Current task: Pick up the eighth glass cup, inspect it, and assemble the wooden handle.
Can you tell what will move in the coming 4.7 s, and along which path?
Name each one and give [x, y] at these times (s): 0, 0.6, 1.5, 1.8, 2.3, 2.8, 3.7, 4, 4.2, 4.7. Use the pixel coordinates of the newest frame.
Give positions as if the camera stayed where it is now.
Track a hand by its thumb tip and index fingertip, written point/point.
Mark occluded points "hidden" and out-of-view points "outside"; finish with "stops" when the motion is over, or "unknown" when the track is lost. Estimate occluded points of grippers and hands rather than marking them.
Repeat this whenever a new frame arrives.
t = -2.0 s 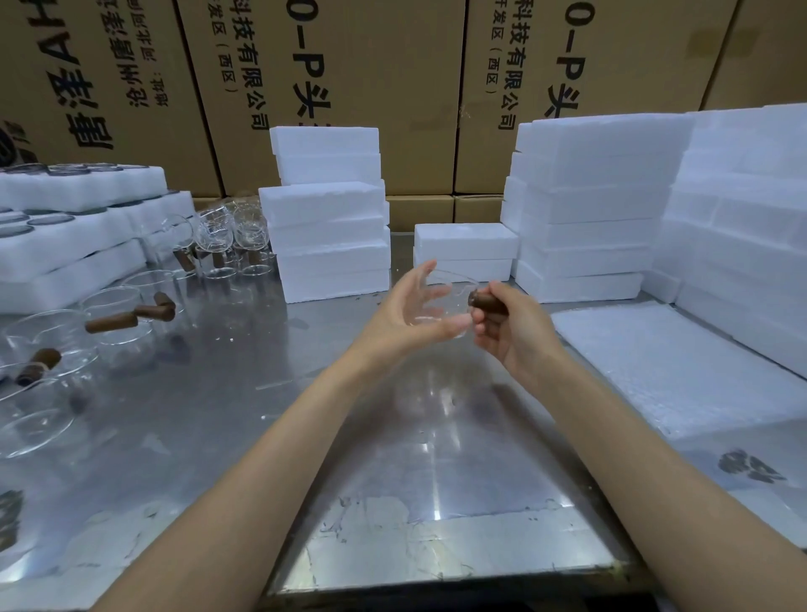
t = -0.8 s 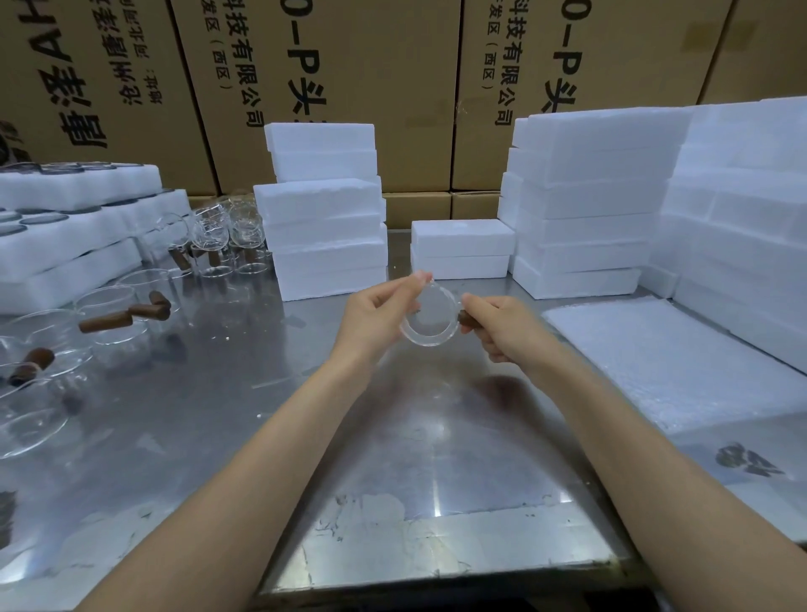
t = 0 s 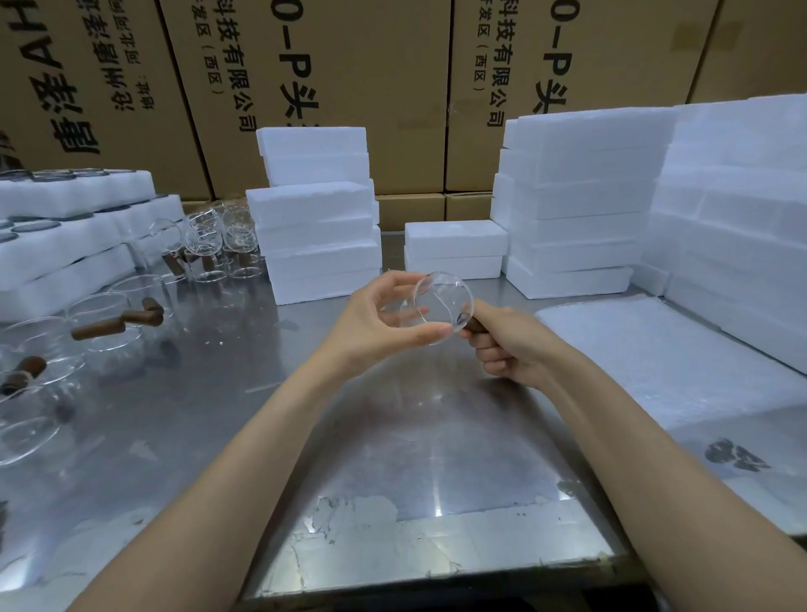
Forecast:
glass cup with wooden handle: [443, 303] [416, 320] [414, 318] [416, 308] [392, 288] [420, 297] [424, 294] [424, 283] [420, 284] [429, 291]
left hand: [453, 329]/[434, 277] [417, 275]/[407, 290] [444, 331]/[433, 295] [442, 315]/[435, 270] [412, 285]/[391, 257] [422, 331]/[377, 254] [419, 318]/[407, 263] [432, 315]/[400, 245] [433, 310]/[401, 250] [435, 312]/[420, 254]
right hand: [455, 310]/[467, 334] [451, 300]/[446, 331] [435, 349]/[457, 351] [445, 326]/[474, 330] [441, 280]/[430, 292] [465, 277]/[462, 280] [419, 302]/[470, 271] [430, 290]/[467, 268] [431, 290]/[453, 273] [409, 297]/[445, 276]

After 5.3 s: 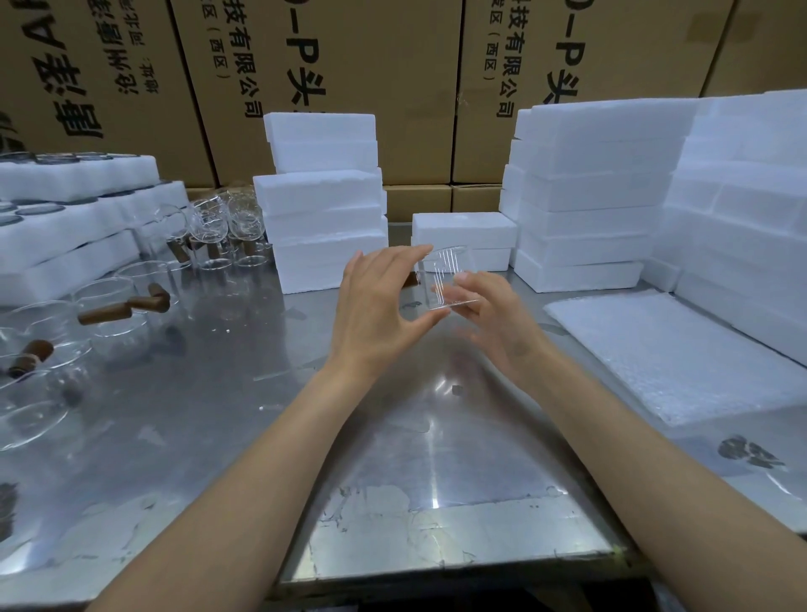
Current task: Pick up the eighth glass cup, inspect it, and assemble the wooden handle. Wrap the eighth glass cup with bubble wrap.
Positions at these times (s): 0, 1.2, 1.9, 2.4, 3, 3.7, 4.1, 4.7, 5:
glass cup with wooden handle: [445, 278] [428, 275] [441, 274] [439, 292] [444, 317] stops
bubble wrap bag: [672, 350] [672, 350] [672, 350] [672, 350] [672, 350] [678, 345] [677, 344] [611, 261] [475, 231]
left hand: [449, 305]/[427, 246] [434, 297]/[415, 240] [437, 279]/[443, 271] [449, 302]/[418, 270] [451, 332]/[425, 300] [454, 332]/[414, 281] [451, 324]/[412, 279] [438, 274]/[418, 266] [410, 251]/[431, 271]
right hand: [447, 277]/[456, 278] [438, 275]/[435, 281] [448, 277]/[432, 285] [490, 260]/[479, 277] [498, 293]/[490, 307] [565, 323]/[579, 315] [579, 318]/[577, 315] [524, 250]/[525, 251] [419, 290]/[417, 294]

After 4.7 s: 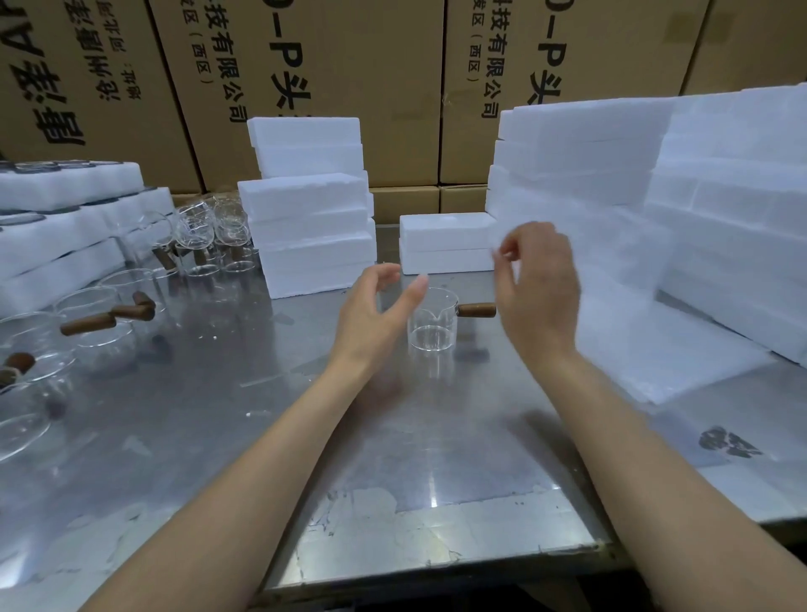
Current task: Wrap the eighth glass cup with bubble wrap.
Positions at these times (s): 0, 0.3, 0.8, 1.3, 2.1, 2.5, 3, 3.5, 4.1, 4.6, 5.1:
glass cup with wooden handle: [432, 318] [432, 318] [432, 318] [428, 317] [431, 288] [394, 307] [396, 300] [397, 294] [425, 268] [409, 285] [412, 281]
bubble wrap bag: [586, 259] [451, 232] [334, 246] [331, 275] [395, 301] [385, 315] [400, 321] [427, 308] [443, 281] [435, 301] [441, 299]
left hand: [423, 275]/[404, 268] [394, 253]/[416, 273] [348, 238]/[350, 243] [358, 313]/[362, 273] [377, 278]/[370, 274] [371, 257]/[369, 270] [442, 272]/[446, 276] [320, 233]/[345, 245] [374, 264]/[386, 270] [352, 241]/[346, 215] [375, 266]/[380, 243]
right hand: [507, 249]/[508, 251] [404, 292]/[402, 296] [452, 265]/[453, 259] [470, 291]/[475, 315] [480, 250]/[470, 262] [433, 280]/[442, 284] [424, 297]/[412, 282] [433, 296]/[432, 295] [457, 282]/[454, 266] [451, 283]/[445, 282] [454, 281]/[447, 282]

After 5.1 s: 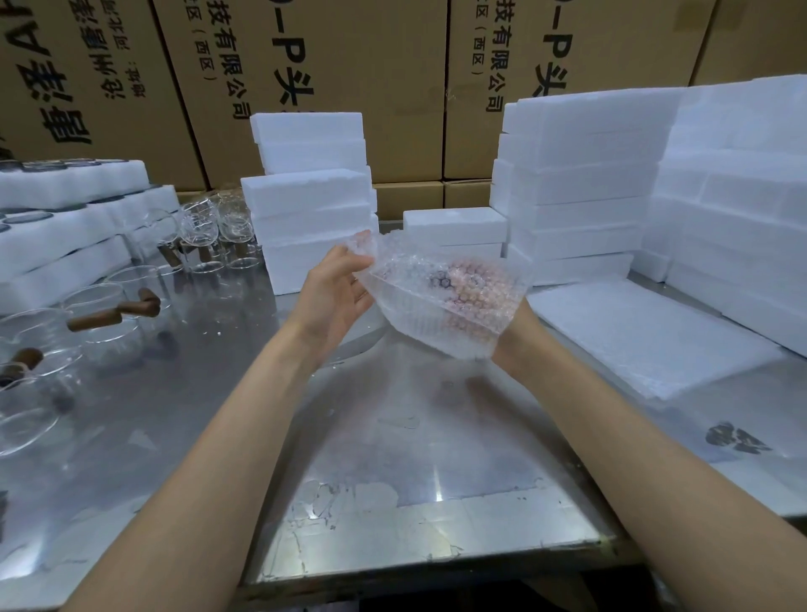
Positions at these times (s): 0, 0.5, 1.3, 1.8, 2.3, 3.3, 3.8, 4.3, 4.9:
glass cup with wooden handle: [415, 276] [423, 272] [429, 281] [411, 298] [383, 278] [401, 293] [421, 326] [416, 335] [419, 336]
bubble wrap bag: [441, 293] [453, 286] [450, 301] [450, 313] [425, 273] [432, 254] [421, 283] [415, 300] [414, 307]
left hand: [377, 261]/[382, 238] [391, 253]/[384, 252] [412, 313]/[410, 256] [433, 324]/[421, 272] [411, 287]/[390, 265] [427, 308]/[414, 280] [440, 331]/[438, 293] [447, 322]/[445, 297] [451, 314]/[443, 277]
right hand: [457, 276]/[449, 277] [465, 279]/[462, 278] [465, 270]/[468, 275] [442, 292]/[447, 304] [496, 246]/[485, 247] [492, 250]/[491, 258] [439, 272]/[439, 281] [437, 275]/[429, 308] [421, 274]/[421, 253]

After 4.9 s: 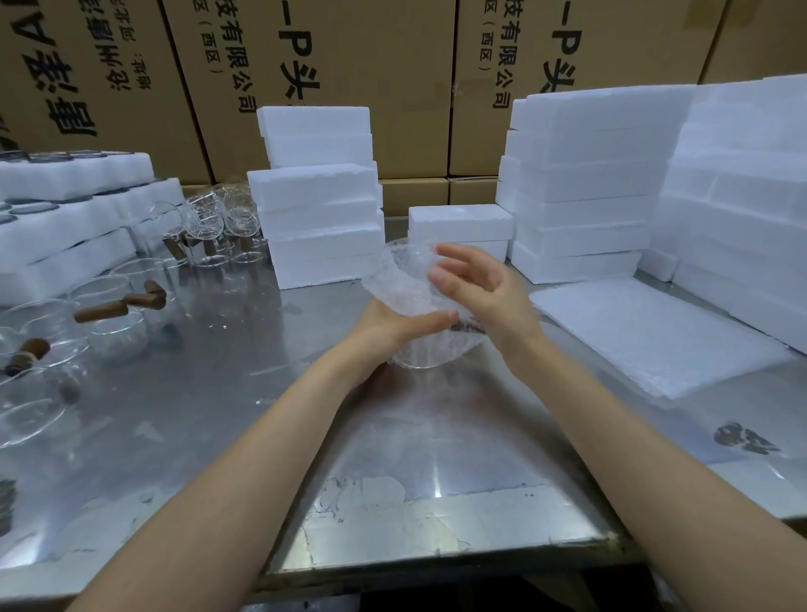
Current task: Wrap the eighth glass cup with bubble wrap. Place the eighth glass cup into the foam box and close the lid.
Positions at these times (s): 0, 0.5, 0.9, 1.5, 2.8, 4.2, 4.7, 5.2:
glass cup with wooden handle: [426, 332] [420, 331] [424, 328] [429, 332] [475, 304] stops
bubble wrap bag: [421, 303] [421, 322] [427, 327] [429, 331] [474, 303] [491, 302] stops
white foam box lid: [314, 185] [314, 185] [314, 185] [314, 185] [314, 185] [361, 200] [355, 272] [373, 284]
white foam box base: [319, 218] [319, 218] [319, 218] [319, 218] [319, 218] [362, 241] [357, 315] [376, 326]
left hand: [459, 311]/[451, 273] [460, 343]/[434, 316] [464, 329]/[429, 315] [459, 324]/[429, 335] [310, 246]/[288, 255] [298, 203]/[297, 198] [295, 279]/[291, 281] [316, 279]/[297, 299]
right hand: [429, 270]/[430, 249] [429, 306]/[441, 337] [441, 282]/[432, 327] [458, 258]/[424, 300] [512, 278]/[521, 305] [416, 244]/[435, 217] [445, 307]/[441, 290] [486, 260]/[470, 271]

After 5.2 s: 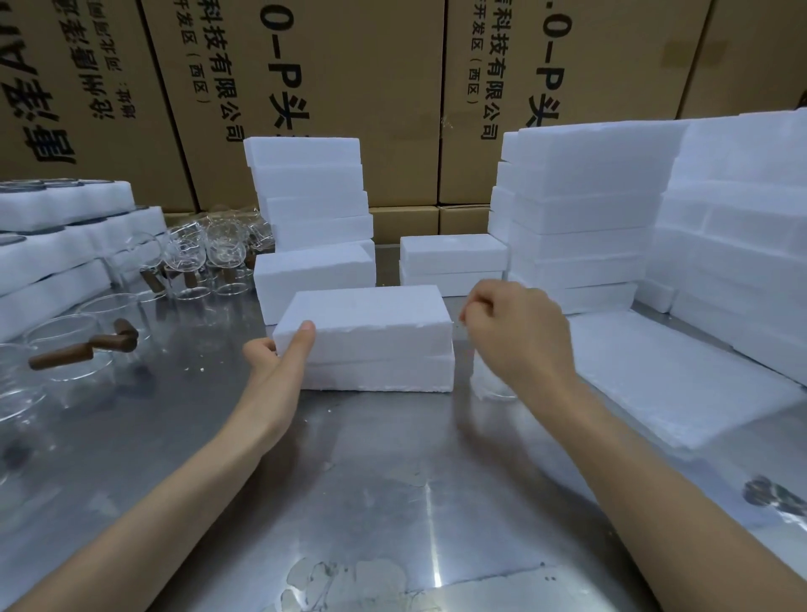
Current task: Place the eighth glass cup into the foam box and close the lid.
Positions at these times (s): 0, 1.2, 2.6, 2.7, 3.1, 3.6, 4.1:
glass cup with wooden handle: [498, 374] [509, 311] [387, 336] [387, 336] hidden hidden hidden
bubble wrap bag: [498, 374] [509, 311] [392, 333] [392, 333] hidden hidden hidden
white foam box lid: [366, 323] [368, 272] [379, 260] [397, 271] [412, 309] [416, 320] [418, 322]
white foam box base: [369, 371] [417, 369] stops
left hand: [304, 319]/[282, 339] [355, 308]/[312, 292] [365, 296]/[306, 275] [374, 306]/[307, 275] [391, 331]/[334, 265] [395, 347]/[348, 289] [360, 290]/[347, 302]
right hand: [486, 298]/[469, 309] [548, 304]/[570, 303] [475, 263]/[458, 275] [510, 248]/[483, 250] [470, 282]/[466, 260] [471, 293]/[470, 272] [467, 293]/[471, 272]

